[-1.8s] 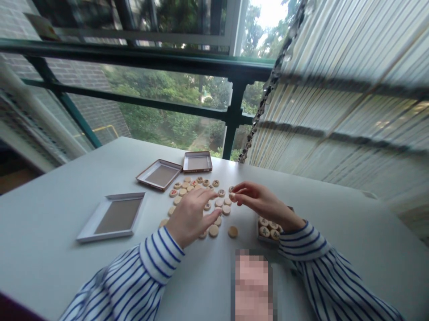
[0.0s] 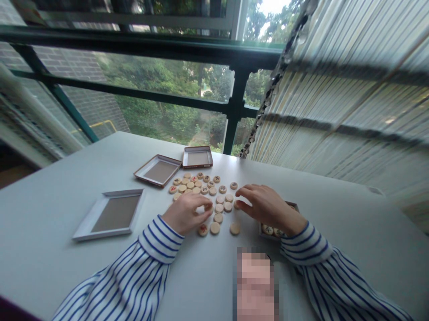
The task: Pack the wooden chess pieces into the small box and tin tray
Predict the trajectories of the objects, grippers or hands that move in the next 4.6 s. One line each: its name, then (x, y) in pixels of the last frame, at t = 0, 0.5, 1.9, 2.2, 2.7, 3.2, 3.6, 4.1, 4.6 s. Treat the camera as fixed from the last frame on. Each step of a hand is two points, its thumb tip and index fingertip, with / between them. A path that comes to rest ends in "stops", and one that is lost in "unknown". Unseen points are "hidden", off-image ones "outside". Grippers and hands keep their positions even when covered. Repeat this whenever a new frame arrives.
round wooden chess piece with dark character: (208, 208) (212, 198) (209, 208) hidden hidden hidden hidden hidden hidden
round wooden chess piece with red character: (219, 218) (219, 218) (219, 218) (219, 218) (218, 216) (214, 213) (216, 198) (213, 193) (207, 200)
round wooden chess piece: (237, 205) hidden (237, 213) (237, 214) stops
left hand: (211, 211)/(213, 208) (211, 196)/(214, 193) (216, 213)/(213, 210) (221, 215)/(215, 212) (223, 217)/(214, 211) (218, 212)/(214, 210) (215, 195)/(217, 192) (213, 195)/(213, 188) (210, 204)/(209, 197)
right hand: (238, 202)/(237, 199) (233, 202)/(227, 198) (240, 215)/(240, 214) (239, 215)/(240, 214) (239, 215)/(241, 214) (238, 212)/(238, 208) (238, 209)/(236, 205) stops

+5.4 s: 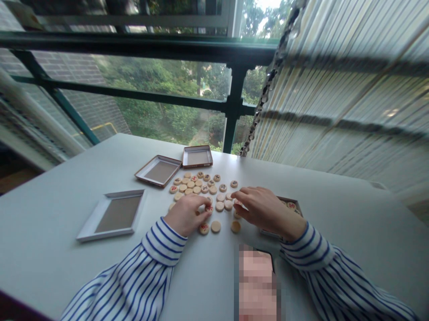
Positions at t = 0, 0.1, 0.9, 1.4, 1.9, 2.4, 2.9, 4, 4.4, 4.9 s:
round wooden chess piece with dark character: hidden hidden hidden hidden hidden (213, 185) (206, 187) (209, 189) (213, 194) (218, 197)
left hand: (209, 211)/(211, 208) (209, 211)/(211, 210) (208, 215)/(207, 213) (209, 204)/(205, 204) (200, 192)/(201, 187) (200, 193)/(202, 187) (207, 194)/(205, 183) (211, 196)/(208, 187) (217, 202)/(212, 190) (222, 205)/(216, 193)
right hand: (238, 206)/(234, 201) (238, 206)/(235, 201) (237, 206)/(234, 202) (236, 201)/(234, 199) (213, 192)/(215, 190) (212, 191)/(214, 191) (208, 187)/(208, 188) (218, 187)/(219, 190) (229, 194)/(226, 193) (259, 193)/(251, 189)

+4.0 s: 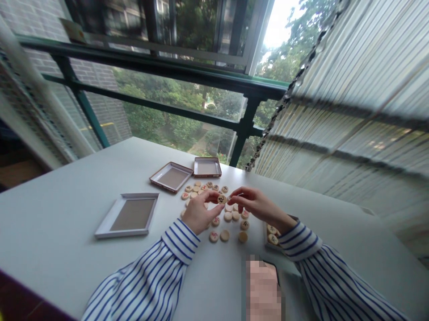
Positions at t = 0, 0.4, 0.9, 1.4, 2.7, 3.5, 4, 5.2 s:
round wooden chess piece with dark character: (222, 199) (225, 204) (231, 207) (240, 209) (286, 209) (290, 212) (290, 211) (287, 208)
left hand: (223, 205)/(220, 196) (229, 211)/(224, 200) (234, 215)/(228, 203) (245, 215)/(239, 208) (295, 216)/(286, 208) (293, 215)/(285, 209) (293, 213)/(288, 210) (284, 207)/(284, 207)
right hand: (232, 198)/(230, 200) (243, 205)/(238, 204) (270, 206)/(262, 202) (290, 204)/(280, 199) (294, 211)/(288, 212) (296, 214)/(288, 212) (296, 215)/(287, 211) (292, 215)/(284, 208)

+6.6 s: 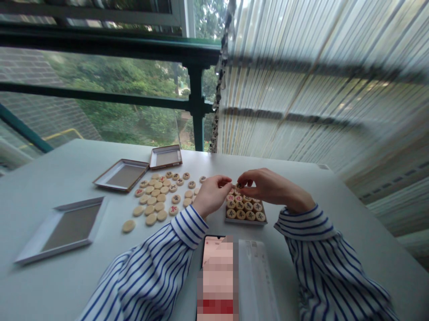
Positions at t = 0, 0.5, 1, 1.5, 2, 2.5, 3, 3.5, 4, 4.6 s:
left hand: (233, 185)/(234, 183) (226, 192)/(229, 184) (226, 194)/(232, 189) (227, 195)/(233, 188) (227, 195)/(232, 188) (229, 197)/(232, 188) (229, 196)/(232, 189) (226, 193)/(228, 182) (208, 177)/(208, 168) (205, 179)/(203, 171)
right hand: (239, 189)/(238, 188) (243, 192)/(239, 190) (242, 195)/(238, 194) (241, 196)/(238, 196) (243, 195)/(239, 195) (243, 196)/(239, 197) (244, 195)/(239, 197) (245, 192)/(241, 193) (247, 179)/(246, 183) (235, 179)/(234, 180)

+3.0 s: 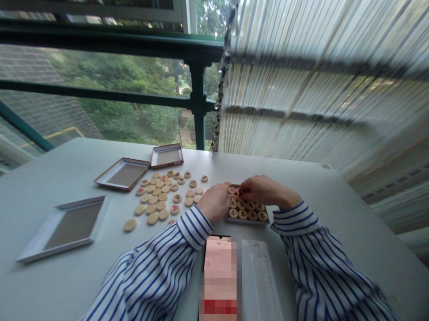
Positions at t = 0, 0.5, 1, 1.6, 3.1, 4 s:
round wooden chess piece with dark character: (204, 179) (204, 179) (204, 178) (204, 177) (211, 173) (227, 179)
left hand: (231, 196)/(234, 188) (228, 192)/(229, 181) (210, 176)/(209, 167) (207, 178)/(204, 171) (214, 176)/(214, 165) (230, 183)/(230, 168)
right hand: (246, 195)/(241, 197) (247, 192)/(243, 193) (249, 179)/(249, 183) (237, 178)/(236, 180) (238, 179)/(236, 180) (234, 176)/(230, 177)

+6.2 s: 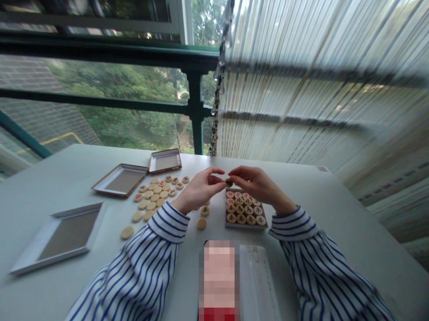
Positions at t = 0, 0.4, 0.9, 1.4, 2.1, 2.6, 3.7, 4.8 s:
round wooden chess piece with dark character: (229, 182) (228, 182) (228, 181) (225, 181) (226, 183) (229, 186) (231, 195) (232, 196)
right hand: (231, 178)/(227, 178) (231, 181)/(227, 179) (232, 180)/(226, 179) (230, 186)/(226, 181) (229, 188)/(224, 182) (232, 190)/(229, 187) (233, 199)/(233, 198) (235, 197)/(235, 199)

